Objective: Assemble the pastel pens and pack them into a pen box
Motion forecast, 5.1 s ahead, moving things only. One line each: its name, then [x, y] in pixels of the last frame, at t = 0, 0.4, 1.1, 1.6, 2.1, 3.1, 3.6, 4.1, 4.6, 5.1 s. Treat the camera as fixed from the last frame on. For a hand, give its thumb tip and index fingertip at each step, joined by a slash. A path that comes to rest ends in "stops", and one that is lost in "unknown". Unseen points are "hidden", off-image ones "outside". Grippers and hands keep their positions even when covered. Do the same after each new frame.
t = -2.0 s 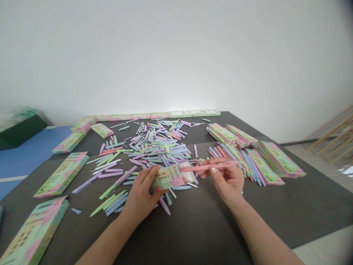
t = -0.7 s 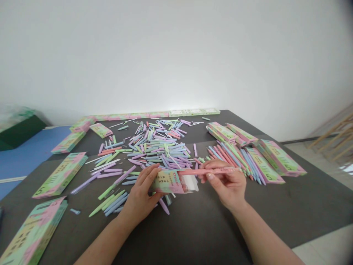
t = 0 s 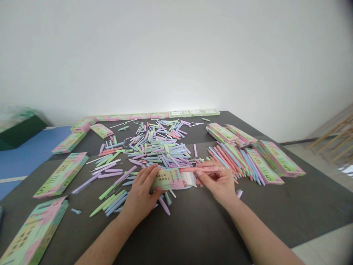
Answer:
pink pen: [200, 169] [189, 171] [186, 170] [186, 173] hidden hidden hidden hidden hidden hidden
right hand: [197, 173]/[197, 168] [201, 169]/[198, 164] [195, 174]/[192, 169] [193, 176]/[188, 173] [191, 178]/[184, 173] [190, 179]/[186, 174] [195, 176]/[188, 162] [188, 176]/[182, 178] [188, 176]/[181, 171] [188, 178]/[181, 165]

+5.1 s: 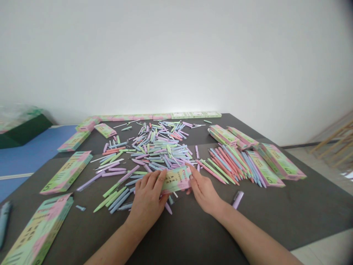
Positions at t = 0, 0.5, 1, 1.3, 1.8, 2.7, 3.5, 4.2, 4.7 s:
pastel green and pink pen box: [175, 180] [175, 180] [173, 180] [174, 178] [173, 178] [175, 176] [180, 169] [190, 145] [195, 133]
left hand: [166, 189]/[166, 171] [167, 189]/[167, 171] [167, 190]/[166, 171] [170, 190]/[166, 170] [171, 191]/[166, 170] [174, 193]/[164, 169] [179, 182]/[177, 172] [183, 198]/[194, 190] [183, 195]/[190, 183]
right hand: [190, 178]/[183, 165] [191, 179]/[186, 162] [183, 188]/[186, 163] [194, 178]/[186, 162] [191, 179]/[183, 163] [188, 176]/[186, 159] [184, 179]/[181, 175] unknown

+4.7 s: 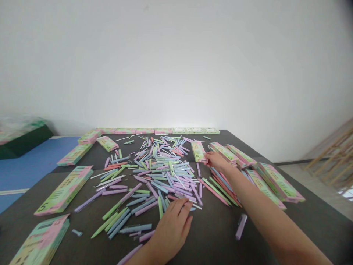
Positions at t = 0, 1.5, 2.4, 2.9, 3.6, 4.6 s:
pastel green and pink pen box: [199, 151] [182, 186] [184, 187] [185, 188] [200, 165] [203, 159]
left hand: [189, 218]/[195, 204] [184, 207]/[183, 189] [184, 209]/[183, 188] [182, 209]/[184, 190] [191, 224]/[198, 204] [191, 224]/[196, 214]
right hand: [201, 151]/[200, 151] [192, 209]/[187, 190] [195, 207]/[188, 186] [198, 207]/[191, 189] [205, 174]/[206, 168] [203, 164]/[205, 160]

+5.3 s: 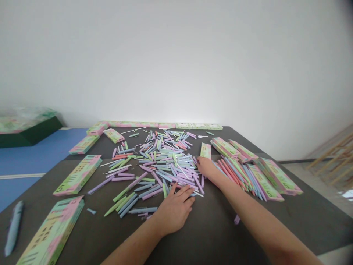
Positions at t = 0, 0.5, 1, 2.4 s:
right hand: [196, 164]/[198, 163] [194, 168]/[191, 164] [197, 194]/[203, 182] [212, 175]/[213, 175]

